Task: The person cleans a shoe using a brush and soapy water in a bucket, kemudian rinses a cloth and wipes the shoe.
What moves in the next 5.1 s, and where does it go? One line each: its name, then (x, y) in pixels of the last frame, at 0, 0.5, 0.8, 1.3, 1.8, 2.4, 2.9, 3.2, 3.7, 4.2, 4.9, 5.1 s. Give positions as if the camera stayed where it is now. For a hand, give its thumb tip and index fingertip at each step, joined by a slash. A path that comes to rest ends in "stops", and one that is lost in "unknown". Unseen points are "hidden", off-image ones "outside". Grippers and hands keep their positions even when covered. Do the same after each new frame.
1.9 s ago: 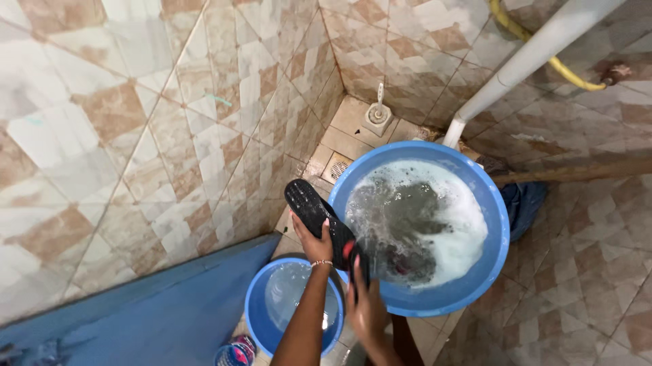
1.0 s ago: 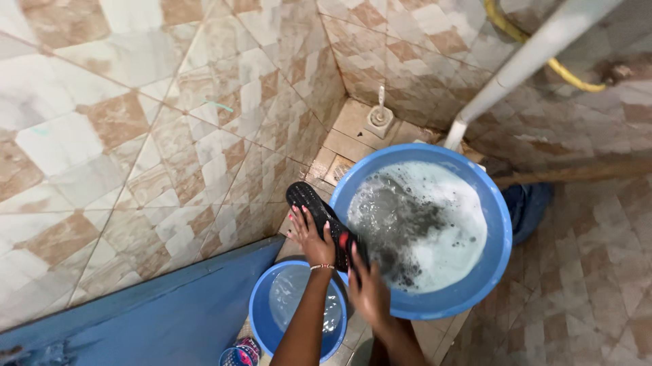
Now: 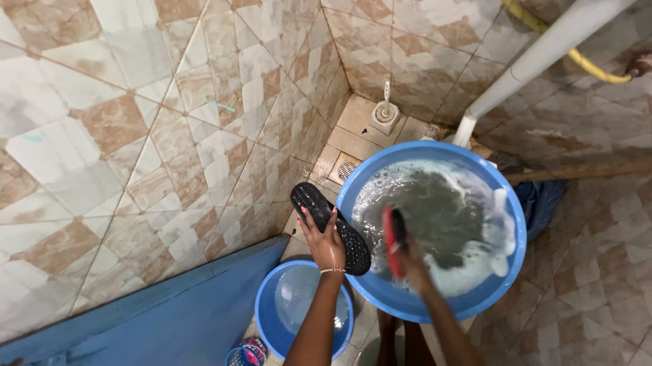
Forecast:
white sneaker with black stripes and sole: (331, 228) (328, 226) (328, 229) (328, 227) (330, 226) (331, 224) (330, 226) (329, 222) (335, 225) (338, 223) (406, 250) (469, 256)
black scrub brush with red bristles: (394, 240) (378, 268) (371, 253) (380, 266) (368, 238) (378, 256) (368, 237) (380, 251) (451, 217) (385, 235) (441, 264) (498, 281)
left hand: (333, 226)/(336, 208) (340, 223)/(334, 208) (337, 226)/(334, 210) (338, 225)/(334, 209) (341, 225)/(336, 209) (340, 223)/(336, 207) (341, 225)/(336, 208) (341, 224)/(335, 208) (346, 224)/(340, 208) (349, 223)/(311, 223) (396, 284)/(360, 249) (457, 322)/(434, 271)
right hand: (394, 246)/(398, 233) (372, 284)/(372, 257) (372, 272)/(370, 246) (381, 281)/(377, 256) (373, 265)/(369, 240) (377, 273)/(371, 248) (372, 262)/(368, 239) (379, 270)/(376, 245) (438, 231)/(456, 226) (382, 244)/(392, 240) (443, 260)/(425, 250) (503, 267)/(467, 251)

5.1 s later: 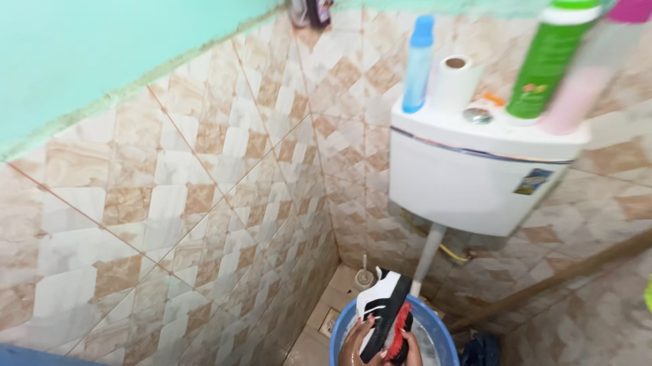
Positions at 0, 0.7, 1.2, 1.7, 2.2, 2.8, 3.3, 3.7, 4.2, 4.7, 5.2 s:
white sneaker with black stripes and sole: (382, 311) (395, 312) (343, 295) (342, 282) (357, 287) (349, 299) (329, 280) (341, 263) (394, 288) (353, 265) (344, 272)
black scrub brush with red bristles: (400, 332) (401, 333) (401, 333) (386, 333) (404, 317) (402, 323) (395, 345) (368, 326) (386, 340) (378, 339) (404, 333)
left hand: (379, 348)/(367, 317) (379, 318)/(388, 305) (339, 294)/(355, 288) (341, 290)/(343, 284) (340, 313)/(348, 283) (333, 299)/(354, 287) (332, 285)/(303, 267) (353, 283)/(315, 262) (358, 268)/(365, 266) (326, 261)/(348, 256) (320, 271)/(341, 258)
right hand: (400, 323)/(387, 318) (418, 306)/(400, 303) (393, 342)/(408, 324) (380, 340)/(403, 307) (399, 324)/(398, 300) (396, 322)/(401, 299) (394, 331)/(406, 312) (366, 348)/(386, 314) (387, 337)/(400, 316) (386, 355)/(397, 319) (400, 345)/(422, 315)

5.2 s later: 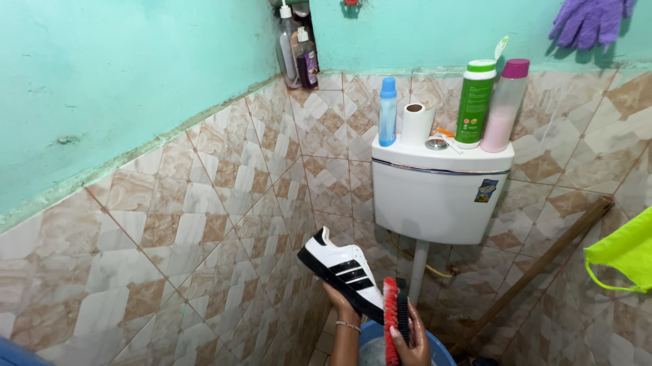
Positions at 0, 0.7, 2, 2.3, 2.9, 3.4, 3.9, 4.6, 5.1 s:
white sneaker with black stripes and sole: (342, 273) (347, 252) (333, 270) (339, 290) (345, 267) (337, 281) (340, 288) (353, 283) (342, 286)
black scrub brush with red bristles: (396, 317) (367, 294) (362, 327) (404, 338) (363, 318) (362, 331) (380, 341) (391, 317) (374, 304)
left hand: (322, 274)/(339, 262) (349, 259)/(332, 255) (319, 268)/(326, 265) (316, 274)/(334, 268) (341, 278)/(339, 268) (325, 277)/(339, 274) (325, 283)/(339, 275) (335, 296)/(349, 278) (340, 294)/(345, 286)
right hand: (394, 326)/(409, 301) (371, 319)/(384, 289) (370, 354)/(368, 324) (397, 360)/(405, 325) (362, 345)/(365, 310) (367, 351)/(366, 329) (380, 357)/(379, 332) (400, 312)/(388, 306) (367, 316)/(384, 287)

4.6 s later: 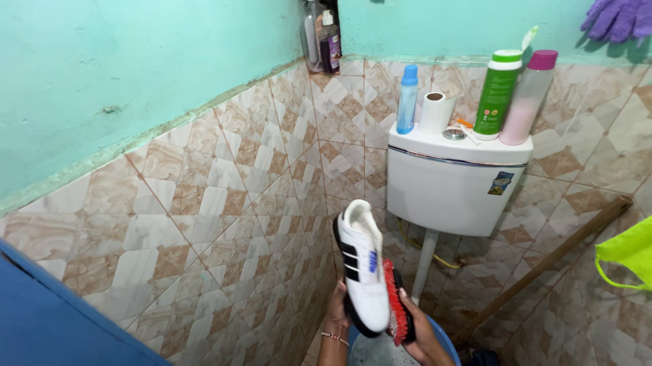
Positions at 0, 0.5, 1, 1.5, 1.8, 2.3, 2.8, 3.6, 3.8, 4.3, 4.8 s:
white sneaker with black stripes and sole: (362, 266) (349, 270) (349, 266) (359, 279) (363, 270) (381, 277) (383, 282) (389, 289) (391, 288) (406, 278) (400, 292)
black scrub brush with red bristles: (397, 302) (381, 288) (351, 326) (388, 244) (377, 296) (419, 298) (413, 291) (403, 274) (407, 257) (458, 278) (421, 282)
left hand: (343, 277)/(358, 261) (348, 277)/(352, 270) (340, 276)/(351, 273) (356, 283)/(364, 281) (357, 284)/(366, 278) (392, 291)/(374, 274) (397, 293)/(380, 268) (393, 318)/(376, 269) (396, 316)/(380, 267) (404, 317)/(376, 263) (384, 280)/(418, 292)
right hand: (407, 297)/(394, 292) (374, 299)/(392, 272) (360, 334)/(356, 299) (385, 265)/(392, 235) (383, 308)/(382, 272) (423, 284)/(409, 288) (412, 291)/(401, 288) (419, 298)/(393, 272) (419, 276)/(402, 249) (473, 276)/(455, 270) (425, 283)/(419, 269)

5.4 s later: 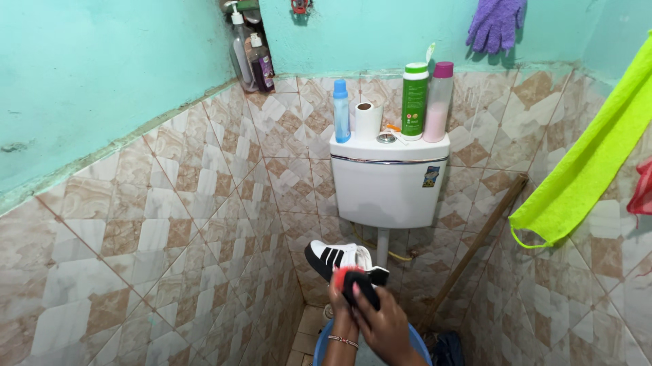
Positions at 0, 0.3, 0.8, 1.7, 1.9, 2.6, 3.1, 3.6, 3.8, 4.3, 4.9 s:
white sneaker with black stripes and sole: (342, 264) (349, 281) (334, 281) outside outside outside hidden hidden hidden hidden hidden
black scrub brush with red bristles: (357, 288) (381, 322) (375, 307) hidden hidden hidden hidden hidden hidden hidden hidden
left hand: (336, 270)/(352, 268) (331, 275)/(347, 267) (314, 277)/(330, 266) outside outside outside unknown
right hand: (358, 311)/(359, 288) (391, 337)/(382, 328) (377, 324)/(375, 302) (313, 348)/(307, 342) outside outside outside unknown

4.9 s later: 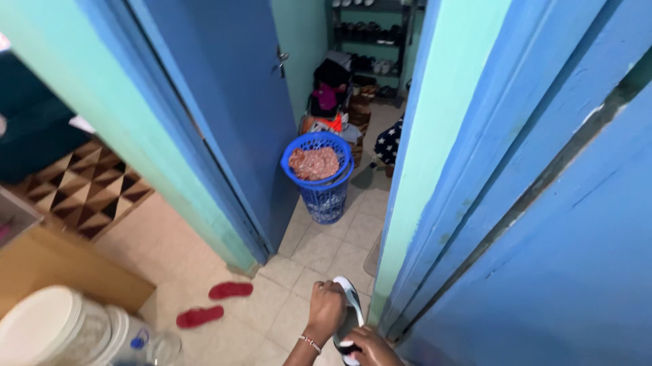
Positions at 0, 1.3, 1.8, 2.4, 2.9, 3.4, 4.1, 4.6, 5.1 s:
white sneaker with black stripes and sole: (348, 317) outside outside (408, 348) stops
left hand: (343, 297)/(342, 299) (405, 359)/(408, 361) outside outside outside outside outside outside outside
right hand: (354, 352)/(346, 338) outside outside outside outside outside outside outside outside

